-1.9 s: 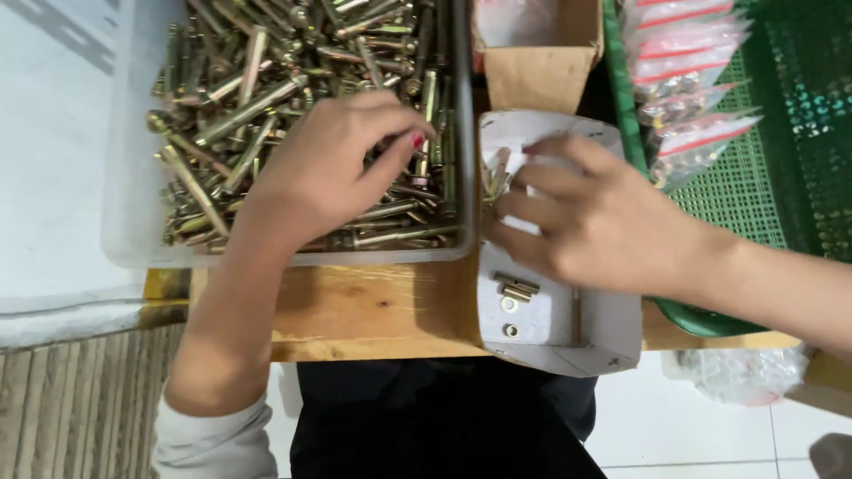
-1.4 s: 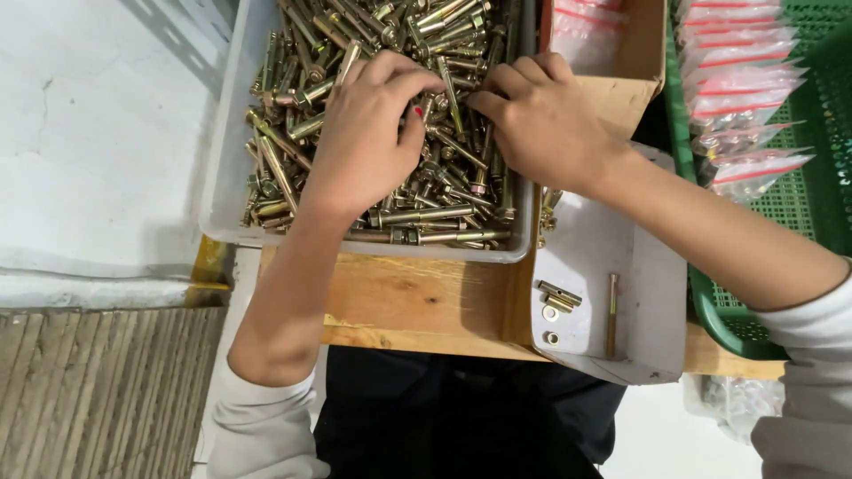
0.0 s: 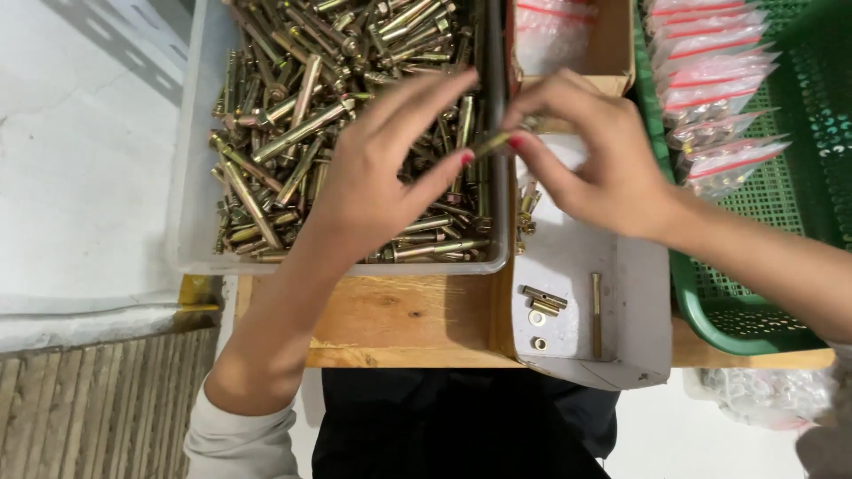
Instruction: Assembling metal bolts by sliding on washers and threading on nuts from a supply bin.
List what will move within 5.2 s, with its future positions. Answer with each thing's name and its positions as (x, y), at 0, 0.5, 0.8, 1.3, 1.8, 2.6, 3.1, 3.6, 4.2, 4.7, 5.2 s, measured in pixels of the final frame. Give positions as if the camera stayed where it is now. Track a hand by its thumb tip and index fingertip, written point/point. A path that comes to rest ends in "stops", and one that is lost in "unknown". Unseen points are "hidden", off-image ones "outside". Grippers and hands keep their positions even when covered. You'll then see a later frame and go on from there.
threaded brass anchor bolt: (490, 142) (524, 194) (524, 198) (520, 195) (514, 199) (513, 202) (513, 203) (513, 216) (514, 226) (505, 224) (504, 237)
small hex nut: (527, 124) (593, 163) (586, 180) (578, 192) (573, 195) (568, 201) (566, 201) (565, 221) (565, 233) (557, 234) (553, 248)
flat metal washer: hidden hidden (577, 183) (568, 192) (563, 197) (560, 201) (557, 202) (556, 221) (555, 231) (548, 232) (545, 245)
short brass sleeve: hidden (562, 176) (559, 187) (548, 193) (544, 198) (541, 201) (540, 202) (538, 219) (539, 229) (531, 228) (529, 242)
long slotted brass sleeve: hidden (517, 198) (520, 199) (512, 196) (508, 200) (506, 203) (505, 203) (504, 215) (500, 222) (496, 220) (494, 232)
left hand: (468, 149)/(468, 75) (513, 217)/(525, 179) (511, 218)/(525, 189) (489, 205)/(507, 192) (485, 209)/(503, 192) (488, 211)/(502, 194) (483, 213)/(501, 196) (491, 218)/(492, 237) (517, 227)/(495, 248) (509, 240)/(521, 216) (508, 245)/(518, 242)
right hand: (515, 141)/(508, 124) (601, 189)/(588, 151) (587, 186)/(585, 201) (583, 194)/(580, 218) (579, 201)/(574, 214) (571, 213)/(565, 198) (568, 206)/(564, 198) (562, 243)/(566, 219) (554, 245)/(566, 206) (550, 251)/(558, 232) (551, 259)/(549, 260)

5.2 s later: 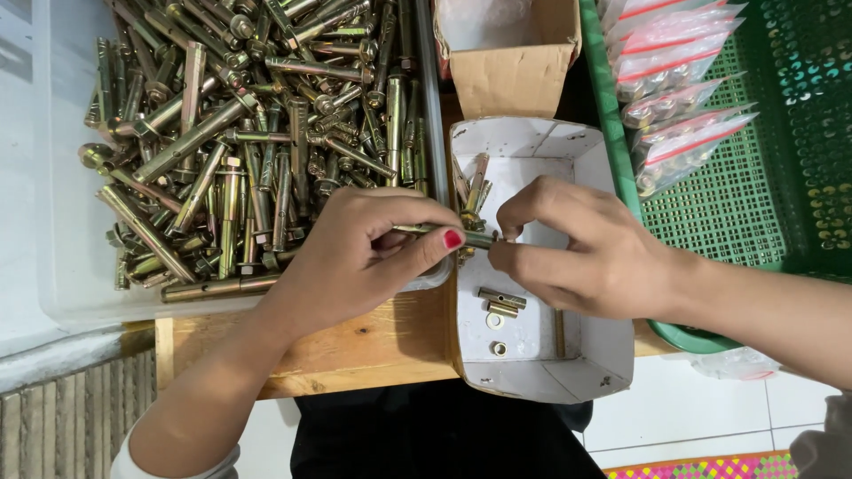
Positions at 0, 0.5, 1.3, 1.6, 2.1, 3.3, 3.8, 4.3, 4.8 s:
threaded brass anchor bolt: (450, 234) (448, 244) (437, 216) (436, 215) (445, 240) (447, 241) (440, 229) (443, 235) (444, 238)
small hex nut: (505, 243) (506, 241) (509, 237) hidden hidden (512, 350) stops
flat metal washer: (495, 241) (490, 233) (481, 220) (481, 219) (488, 245) (503, 255) (493, 280) (485, 303) (477, 324)
short brass sleeve: (478, 239) (475, 251) (463, 219) (464, 218) (472, 244) (470, 245) (467, 231) (470, 239) (472, 241)
long slotted brass sleeve: (437, 232) (431, 240) (417, 215) (418, 214) (428, 235) (429, 237) (426, 226) (427, 232) (429, 234)
left hand: (453, 245)/(466, 239) (454, 250)/(455, 259) (445, 222)/(450, 232) (445, 217)/(447, 233) (448, 244)/(454, 248) (449, 245)/(452, 249) (452, 234)/(452, 242) (451, 241)/(451, 243) (450, 248)/(451, 247)
right hand: (506, 253)/(503, 256) (498, 268)/(499, 259) (508, 237)/(519, 221) (525, 319)/(508, 311) (530, 336)/(529, 337) (503, 277)/(503, 267) (517, 337)/(514, 340) (511, 337)/(501, 333) (518, 341)/(490, 332)

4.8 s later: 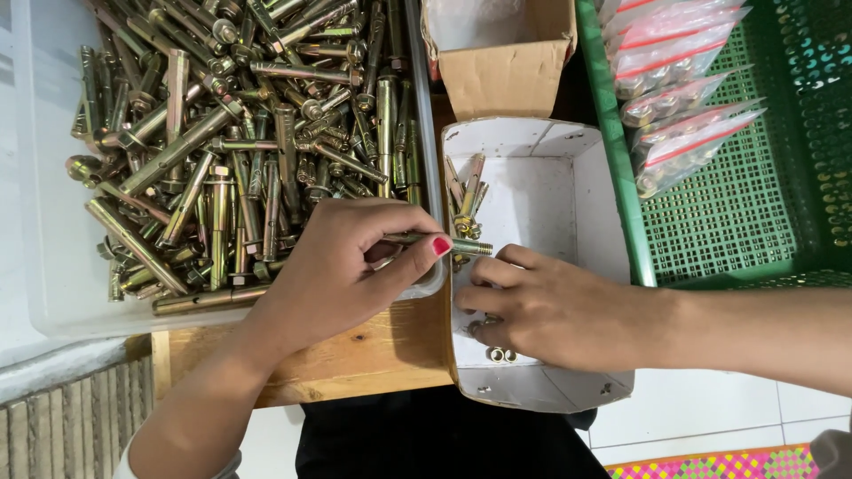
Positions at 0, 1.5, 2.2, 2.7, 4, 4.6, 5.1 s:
threaded brass anchor bolt: (437, 243) (433, 240) (450, 257) (452, 235) (395, 182) (408, 196) (463, 269)
short brass sleeve: (465, 246) (498, 284) (500, 291) stops
long slotted brass sleeve: (421, 239) (418, 233) (458, 254) (476, 234) (497, 282) stops
left hand: (443, 255)/(444, 252) (443, 240)/(443, 249) (431, 266)/(460, 255) (444, 238)/(434, 213) (330, 156)/(333, 144) (359, 177)/(356, 159) (446, 244)/(440, 229)
right hand: (517, 344)/(488, 335) (516, 293)/(525, 277) (494, 297)/(496, 257) (496, 251)/(518, 259) (520, 294)/(526, 277) (531, 279)/(527, 261) (516, 274)/(497, 241)

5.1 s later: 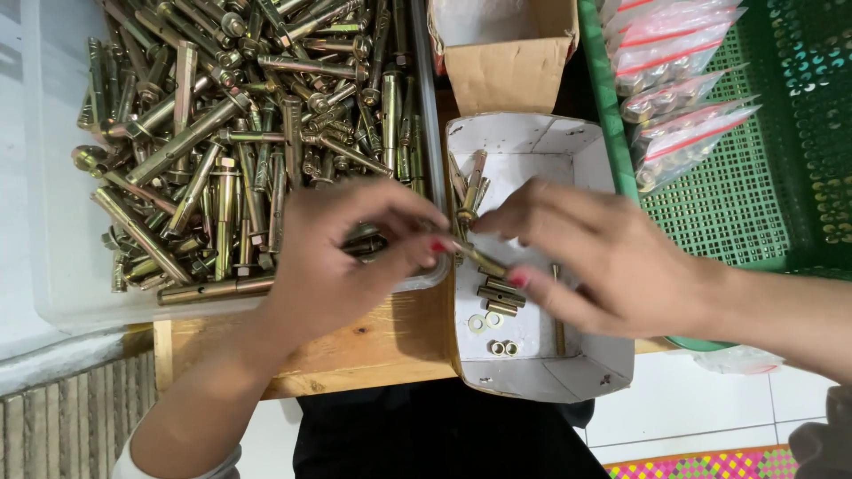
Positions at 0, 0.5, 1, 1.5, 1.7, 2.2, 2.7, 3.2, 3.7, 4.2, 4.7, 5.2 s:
threaded brass anchor bolt: (469, 253) (467, 279) (574, 317) (574, 323) (571, 323) (558, 336) stops
left hand: (448, 238)/(442, 224) (469, 307)/(456, 276) (448, 245)/(461, 210) (446, 237)/(458, 215) (446, 237)/(459, 221) (444, 238)/(460, 225) (350, 190)/(379, 163) (294, 177)/(344, 115) (287, 147)/(306, 76) (299, 152)/(330, 158) (268, 159)/(285, 121) (305, 173)/(315, 170)
right hand: (517, 268)/(498, 236) (495, 304)/(458, 280) (564, 287)/(520, 264) (594, 275)/(585, 269) (591, 271)/(594, 274) (579, 303)/(565, 310) (528, 285)/(511, 281) (507, 237)/(470, 229) (396, 169)/(396, 154) (380, 178)/(378, 169) (401, 160)/(341, 119) (414, 153)/(359, 98)

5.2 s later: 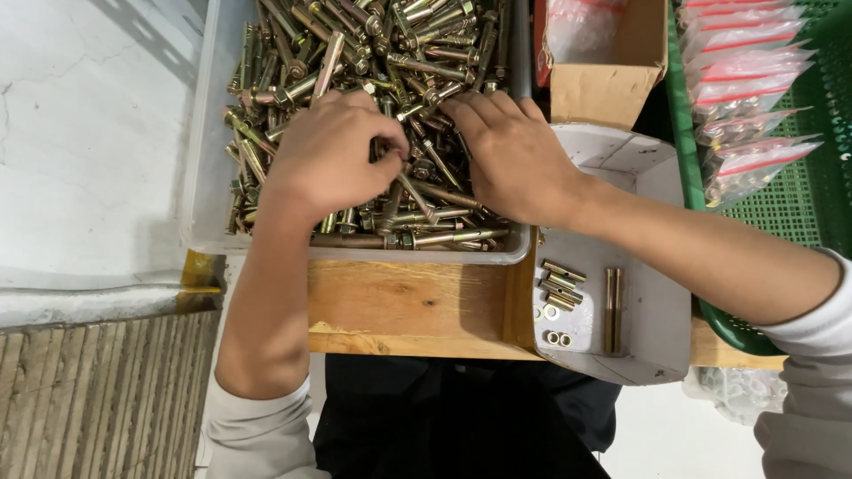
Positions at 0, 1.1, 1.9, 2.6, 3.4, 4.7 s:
left hand: (391, 156)/(398, 157) (391, 154)/(412, 79) (353, 127)/(400, 81) (403, 175)/(398, 45) (394, 137)/(390, 117) (382, 154)/(407, 138)
right hand: (490, 155)/(454, 101) (454, 134)/(448, 113) (457, 159)/(412, 113) (493, 142)/(431, 120) (483, 138)/(439, 96) (471, 123)/(455, 116)

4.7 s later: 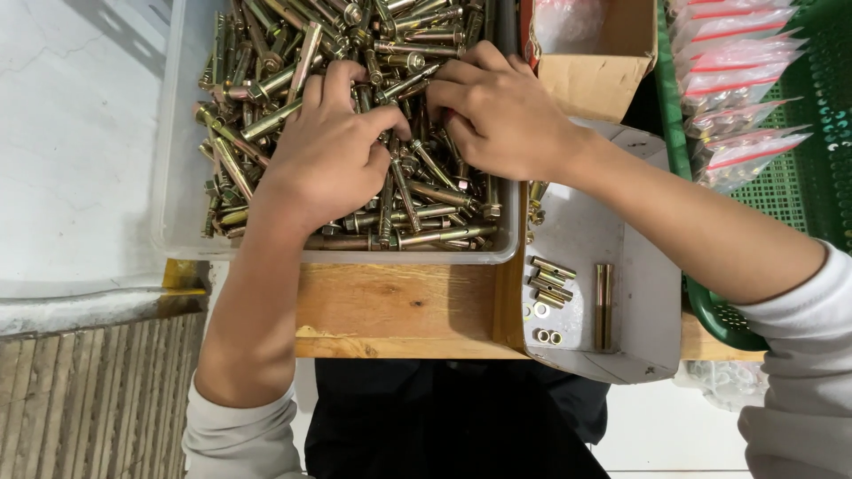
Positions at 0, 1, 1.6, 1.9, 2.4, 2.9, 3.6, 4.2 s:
left hand: (369, 150)/(395, 134) (392, 151)/(390, 130) (386, 156)/(390, 129) (389, 150)/(385, 134) (407, 124)/(422, 99) (412, 141)/(428, 130) (408, 146)/(423, 134) (408, 147)/(420, 133)
right hand: (459, 117)/(443, 110) (460, 148)/(454, 127) (494, 175)/(465, 160) (446, 135)/(430, 118) (448, 92)/(427, 57) (504, 144)/(463, 142) (480, 163)/(464, 155) (481, 155)/(466, 118)

